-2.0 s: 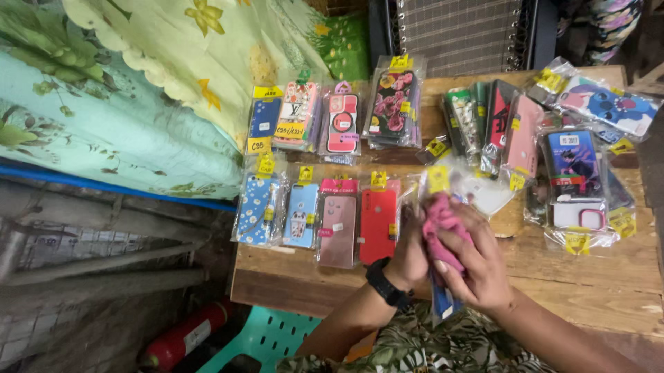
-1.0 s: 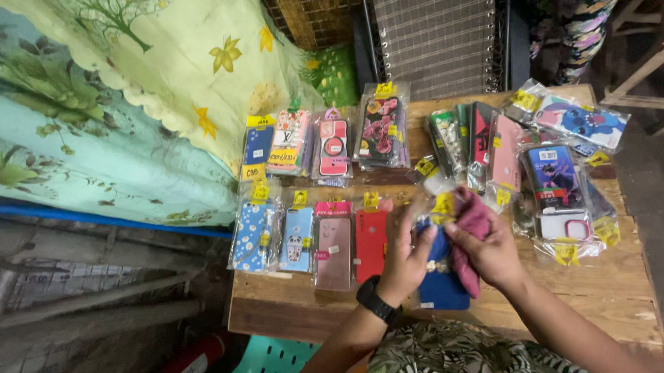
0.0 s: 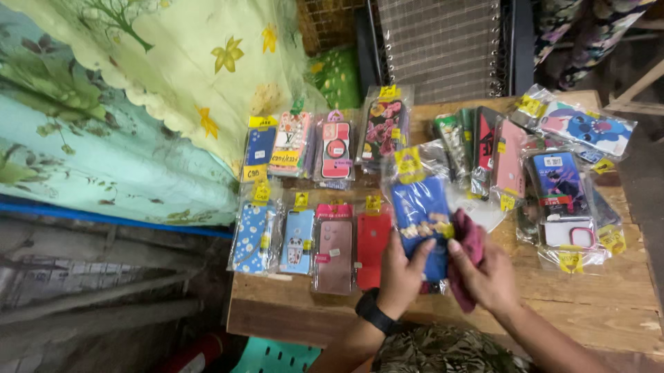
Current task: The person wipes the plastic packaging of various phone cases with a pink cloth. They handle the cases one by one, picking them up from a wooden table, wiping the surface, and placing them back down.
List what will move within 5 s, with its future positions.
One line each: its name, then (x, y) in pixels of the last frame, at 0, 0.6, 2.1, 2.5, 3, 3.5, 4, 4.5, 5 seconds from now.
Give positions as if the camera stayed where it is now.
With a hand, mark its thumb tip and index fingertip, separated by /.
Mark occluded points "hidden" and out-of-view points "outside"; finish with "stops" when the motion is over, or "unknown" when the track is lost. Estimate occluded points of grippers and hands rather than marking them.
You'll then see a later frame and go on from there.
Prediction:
pink cloth: (467, 252) (526, 284) (517, 267) (459, 221) (428, 244) (491, 220) (490, 216) (481, 235) (511, 286)
packaged dark blue cartoon phone case: (423, 223) (339, 247) stops
packaged black Superman phone case: hidden (532, 177) (475, 187) (450, 261) (435, 260) (430, 255) (445, 235) (445, 234) (380, 236)
left hand: (430, 240)/(419, 222) (342, 259)/(325, 245) (420, 241)/(424, 202) (427, 242)/(467, 217) (408, 233)/(444, 213) (423, 231)/(427, 209) (449, 251)/(438, 231) (438, 243)/(427, 232) (380, 244)/(366, 237)
right hand: (453, 246)/(461, 243) (510, 281)/(527, 262) (491, 280)/(500, 252) (438, 258)/(436, 215) (423, 269)/(424, 237) (495, 214)/(476, 191) (468, 214)/(481, 190) (461, 225)/(469, 212) (500, 292)/(510, 267)

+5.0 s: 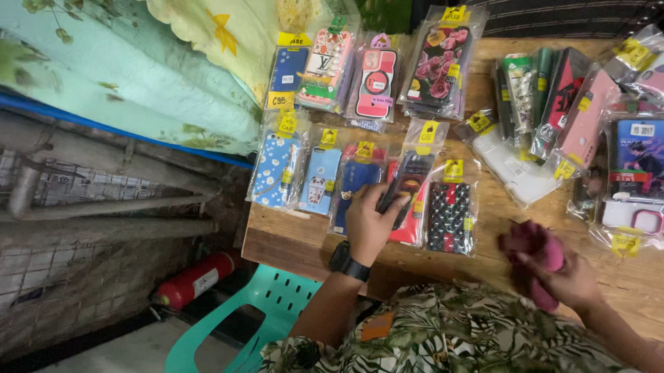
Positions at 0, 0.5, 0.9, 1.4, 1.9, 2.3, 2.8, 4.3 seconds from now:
pink cloth: (535, 257) (536, 255) (536, 255) (536, 253) (534, 254) (535, 253) (536, 251) (587, 127)
packaged black Superman phone case: (407, 189) (411, 192) (415, 191) (413, 191) (410, 192) (370, 177) (354, 193) (364, 196)
packaged black monogram phone case with orange label: hidden hidden hidden hidden (590, 94) (590, 94) (590, 94) (606, 90)
left hand: (407, 197)/(392, 189) (408, 199)/(392, 190) (411, 199)/(389, 186) (406, 198)/(390, 189) (402, 197)/(387, 191) (369, 183)/(355, 176) (351, 198)/(331, 187) (403, 206)/(396, 191)
right hand: (522, 261)/(538, 238) (523, 257)/(546, 231) (522, 256)/(545, 231) (522, 254)/(544, 231) (520, 254)/(544, 229) (522, 253)/(544, 231) (524, 255)/(545, 232) (554, 140)/(631, 110)

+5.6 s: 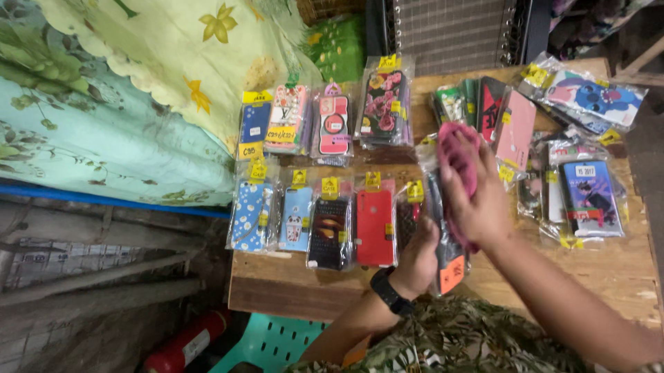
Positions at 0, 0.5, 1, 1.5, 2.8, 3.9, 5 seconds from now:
pink cloth: (460, 166) (437, 217) (493, 211) (485, 197) (462, 228) (481, 261) (493, 259)
packaged black monogram phone case with orange label: (446, 228) (440, 267) (431, 256) (426, 251) (425, 208) (436, 233) (403, 234)
left hand: (429, 227)/(447, 195) (421, 218)/(452, 199) (434, 229)/(443, 214) (401, 211)/(412, 189) (430, 232)/(424, 219) (431, 254)/(426, 236) (390, 244)/(379, 223)
right hand: (440, 181)/(449, 146) (431, 239)/(430, 210) (453, 224)/(452, 195) (473, 195)/(469, 171) (449, 234)/(455, 216) (467, 268)/(478, 246) (477, 269)/(489, 247)

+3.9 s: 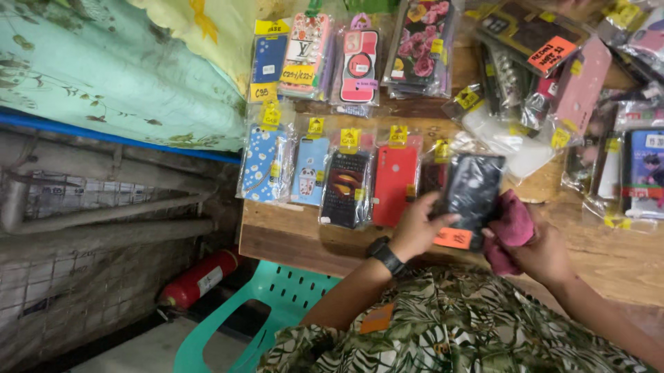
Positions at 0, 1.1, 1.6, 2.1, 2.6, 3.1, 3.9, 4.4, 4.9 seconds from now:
pink cloth: (510, 228) (524, 227) (521, 233) (519, 232) (526, 209) (546, 225) (547, 230) (542, 228) (536, 229)
packaged black monogram phone case with orange label: (469, 197) (429, 195) (418, 190) (435, 188) (450, 191) (506, 216) (504, 215) (504, 215) (497, 217)
packaged white phone case: (508, 142) (508, 142) (508, 142) (508, 142) (508, 142) (508, 142) (508, 142) (508, 142) (538, 130)
left hand: (458, 217)/(453, 198) (411, 203)/(401, 180) (403, 197)/(392, 175) (418, 198)/(402, 166) (434, 202)/(421, 173) (464, 235)/(476, 209) (467, 108)/(446, 98) (460, 107)/(445, 105) (468, 101)/(462, 99)
right hand: (494, 234)/(510, 213) (505, 236)/(520, 213) (506, 240)/(524, 212) (506, 240)/(526, 210) (505, 220)/(527, 193) (524, 235)/(555, 210) (526, 242)/(560, 212) (520, 243)/(553, 211) (515, 242)/(548, 209)

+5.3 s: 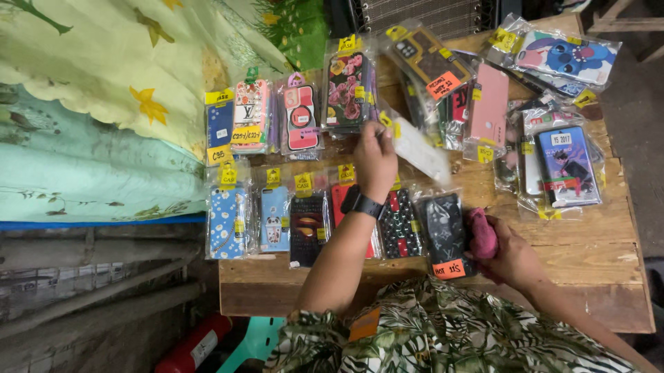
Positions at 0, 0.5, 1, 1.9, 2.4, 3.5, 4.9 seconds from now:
pink cloth: (481, 234) (458, 184) (549, 100) (471, 191) (469, 192) (533, 181) (557, 217)
packaged black monogram phone case with orange label: (445, 234) (434, 269) stops
packaged white phone case: (419, 150) (431, 167) (450, 195) (438, 166) (424, 171) (276, 210) (269, 231)
packaged light pink phone case: (489, 106) (489, 106) (489, 106) (489, 106) (489, 106) (489, 106) (462, 246)
left hand: (387, 130)/(382, 130) (411, 149)/(408, 123) (410, 191)/(416, 165) (414, 179)/(415, 183) (408, 189)/(397, 172) (276, 221)/(262, 204) (416, 194)/(429, 177)
right hand: (468, 254)/(486, 216) (440, 247)/(431, 222) (538, 88)/(532, 85) (460, 199)/(466, 176) (457, 206)/(457, 190) (519, 183)/(536, 156) (514, 210)/(538, 193)

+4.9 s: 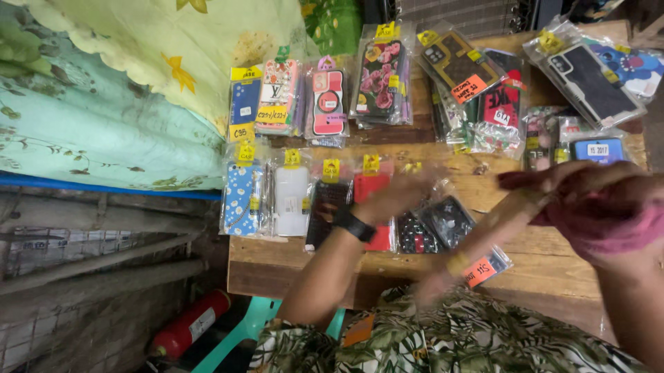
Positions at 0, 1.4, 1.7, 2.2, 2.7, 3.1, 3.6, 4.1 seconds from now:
pink cloth: (591, 216) (458, 179) (418, 237) (509, 147) (514, 161) (521, 141) (476, 188) (526, 155)
packaged light pink phone case: (488, 236) (454, 246) (439, 192) (451, 223) (459, 217) (456, 189) (438, 174) (462, 206)
left hand: (439, 186)/(453, 171) (434, 203)/(463, 182) (387, 189)/(425, 191) (433, 203)/(434, 168) (435, 196)/(427, 159) (437, 188)/(438, 188) (424, 178)/(429, 182) (438, 214)/(439, 199)
right hand: (546, 205)/(574, 191) (453, 188)/(457, 139) (407, 254)/(404, 205) (502, 149)/(489, 142) (496, 157)/(495, 156) (496, 148)/(506, 129) (467, 197)/(465, 173) (502, 159)/(511, 144)

